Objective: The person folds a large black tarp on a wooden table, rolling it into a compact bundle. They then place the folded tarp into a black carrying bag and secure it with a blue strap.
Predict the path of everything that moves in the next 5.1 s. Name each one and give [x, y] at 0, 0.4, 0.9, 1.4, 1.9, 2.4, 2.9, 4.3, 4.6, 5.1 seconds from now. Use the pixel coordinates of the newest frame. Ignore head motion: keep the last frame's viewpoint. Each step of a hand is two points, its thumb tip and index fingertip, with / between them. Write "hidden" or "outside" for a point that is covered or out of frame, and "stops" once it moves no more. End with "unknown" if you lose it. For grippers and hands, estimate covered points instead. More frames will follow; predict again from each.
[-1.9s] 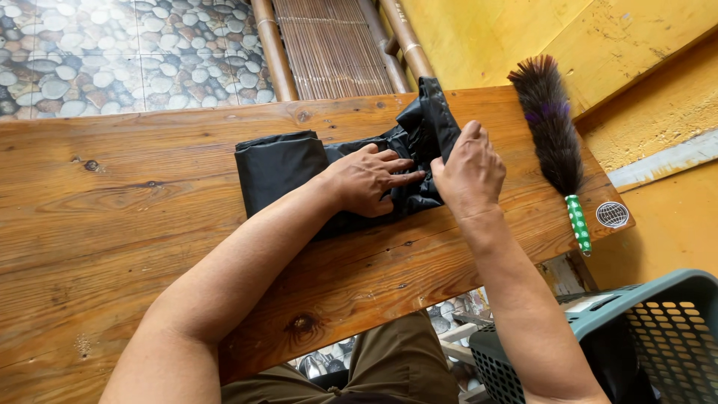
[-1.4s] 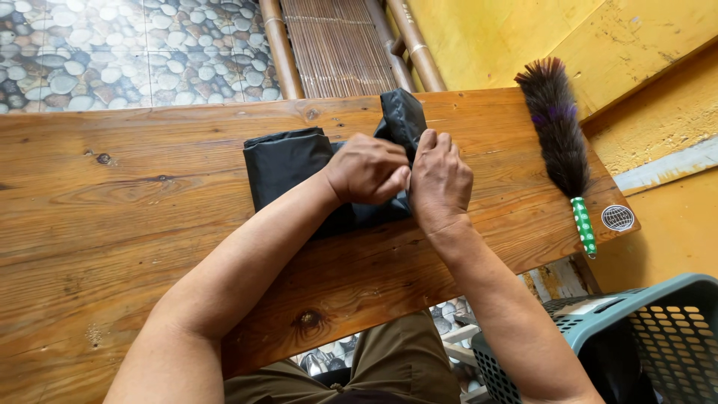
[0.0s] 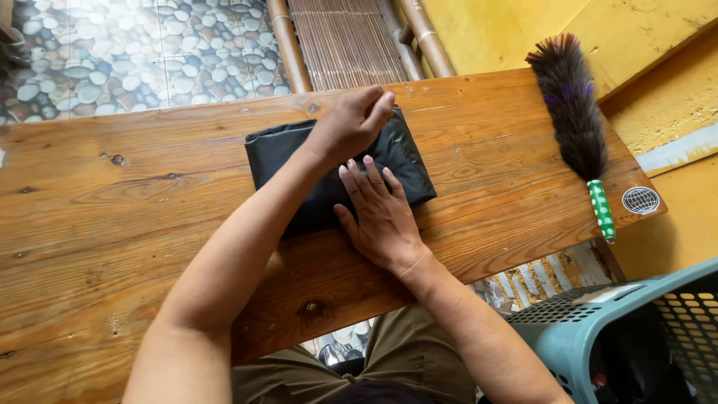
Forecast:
left hand: [391, 100]/[388, 118] [359, 176]/[368, 152] [363, 191]/[367, 153] [360, 192]/[362, 143] [362, 189]/[363, 142] [362, 188]/[362, 141] [361, 188]/[362, 140] [364, 191]/[366, 143] stops
right hand: [335, 207]/[343, 168] [343, 201]/[345, 172] [368, 168]/[376, 133] [376, 166]/[381, 132] [392, 215]/[371, 176] [388, 213]/[372, 177] [392, 204]/[372, 175] [372, 214]/[363, 172] [362, 209]/[359, 173] [371, 202]/[393, 156]

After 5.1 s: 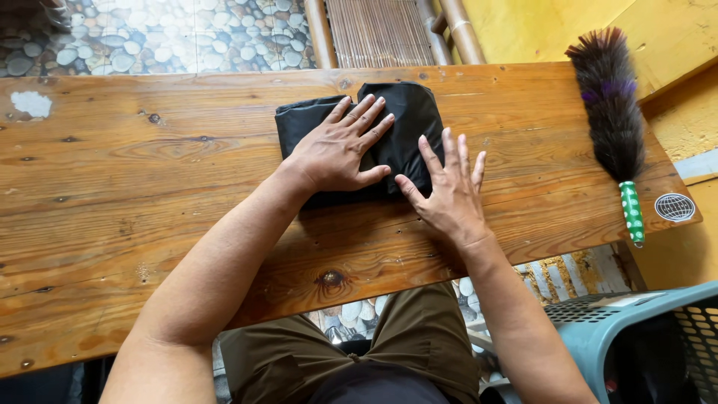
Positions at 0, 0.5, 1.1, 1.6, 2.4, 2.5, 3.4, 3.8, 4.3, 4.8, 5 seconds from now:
black folded tarp: [363, 144] [364, 145] [367, 143] [366, 141] [367, 142] [366, 141] [365, 142] [370, 137] [371, 129] [329, 134] [325, 136]
left hand: [389, 173]/[393, 117] [389, 173]/[393, 117] [391, 167]/[393, 114] [393, 164]/[394, 113] [393, 165]/[394, 111] [392, 165]/[394, 111] [388, 174]/[387, 109] [387, 176]/[375, 118] [373, 141]/[361, 125] [290, 84]/[297, 95] [317, 88]/[291, 93]
right hand: [395, 181]/[421, 136] [399, 178]/[418, 136] [414, 206]/[414, 188] [399, 197]/[411, 174] [391, 179]/[383, 195] [396, 176]/[386, 193] [408, 174]/[461, 150] [404, 152]/[434, 144] [381, 159]/[417, 143] [359, 186]/[351, 138] [359, 190]/[337, 148]

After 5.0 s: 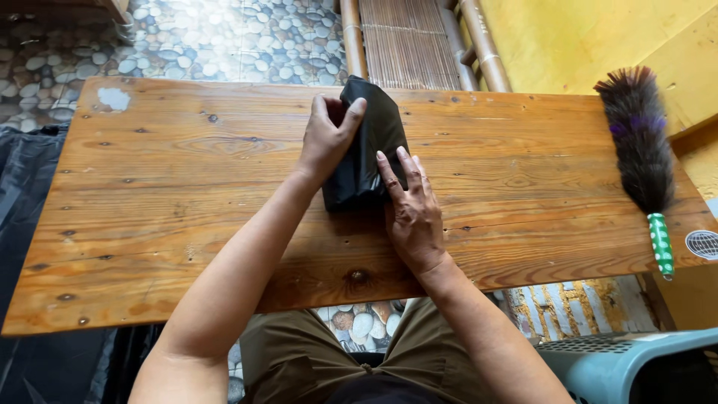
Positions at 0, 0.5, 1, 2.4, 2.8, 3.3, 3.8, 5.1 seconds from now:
black folded tarp: [366, 146] [362, 149] [381, 148] [382, 163] [387, 170] [378, 161] [375, 163] [388, 175]
left hand: [363, 103]/[338, 106] [359, 119]/[336, 135] [369, 142]/[332, 104] [369, 145]/[346, 149] [372, 161]/[342, 160] [371, 156]/[343, 145] [377, 159]/[349, 145] [389, 169]/[356, 120]
right hand: [391, 198]/[377, 156] [393, 199]/[366, 164] [406, 187]/[437, 133] [384, 186]/[396, 165] [406, 172]/[417, 159] [392, 172]/[411, 141] [380, 171]/[378, 146] [393, 179]/[405, 127]

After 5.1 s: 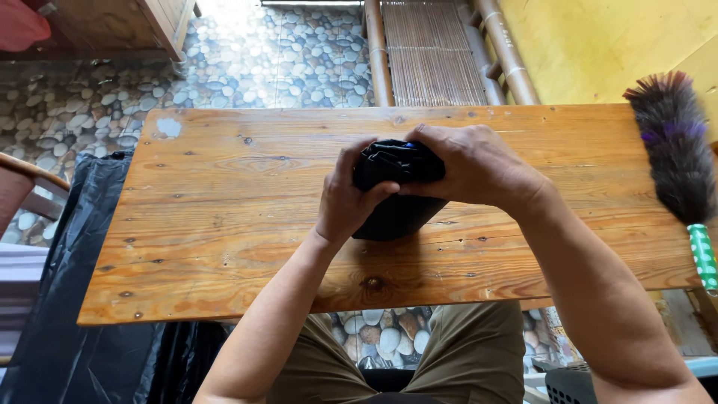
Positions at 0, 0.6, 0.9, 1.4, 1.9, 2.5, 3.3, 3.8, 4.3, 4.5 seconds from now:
black folded tarp: [398, 189] [413, 136] [411, 142] [402, 147] [397, 161] [394, 171] [390, 180] stops
left hand: [400, 184]/[369, 140] [368, 147]/[340, 143] [363, 149]/[356, 145] [365, 144]/[351, 134] [362, 154]/[340, 128] [367, 153]/[353, 143] [379, 168]/[371, 152] [377, 164]/[379, 159] [378, 163]/[381, 162] [370, 161]/[373, 162]
right hand: [403, 192]/[413, 145] [437, 136]/[452, 121] [436, 143]/[450, 129] [424, 158]/[441, 141] [420, 168]/[427, 158] [412, 171]/[416, 166] [391, 163]/[387, 144] [395, 165]/[397, 151] [398, 166]/[400, 156] [387, 150]/[386, 139]

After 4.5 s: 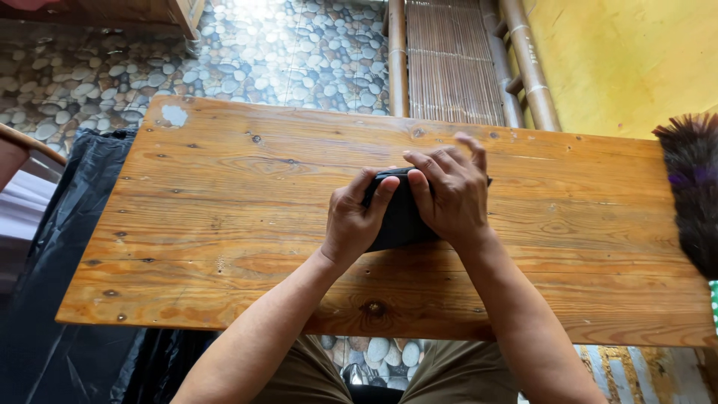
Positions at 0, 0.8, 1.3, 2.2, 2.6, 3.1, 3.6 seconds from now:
black folded tarp: [406, 209] [458, 188] [450, 204] [422, 217] stops
left hand: [387, 182]/[390, 182] [435, 222]/[425, 191] [407, 223]/[406, 227] [391, 162]/[383, 188] [393, 165]/[385, 187] [379, 160]/[387, 171] [379, 167]/[381, 179]
right hand: [410, 176]/[408, 160] [517, 149]/[480, 150] [485, 147]/[469, 168] [394, 155]/[401, 182] [393, 161]/[397, 183] [395, 159]/[401, 180] [394, 163]/[403, 182]

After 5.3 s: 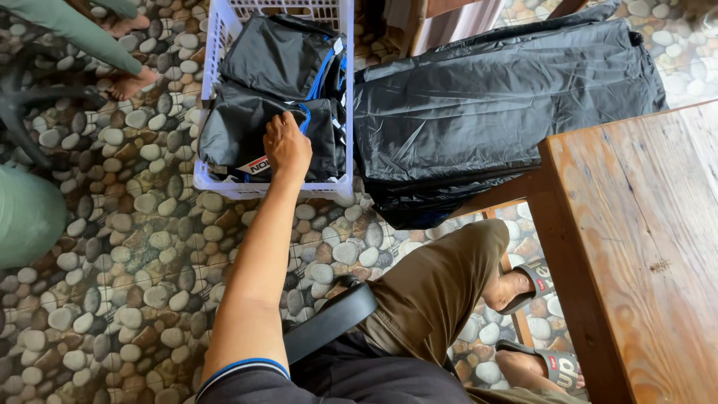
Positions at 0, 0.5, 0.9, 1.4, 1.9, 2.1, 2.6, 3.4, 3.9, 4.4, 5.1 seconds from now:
black VISION carrying bag with blue zipper: [256, 132] [264, 126] [423, 114] outside outside outside outside outside outside outside outside
left hand: [301, 135]/[288, 117] [274, 93]/[266, 88] [426, 51]/[431, 30] outside outside outside outside outside outside outside outside

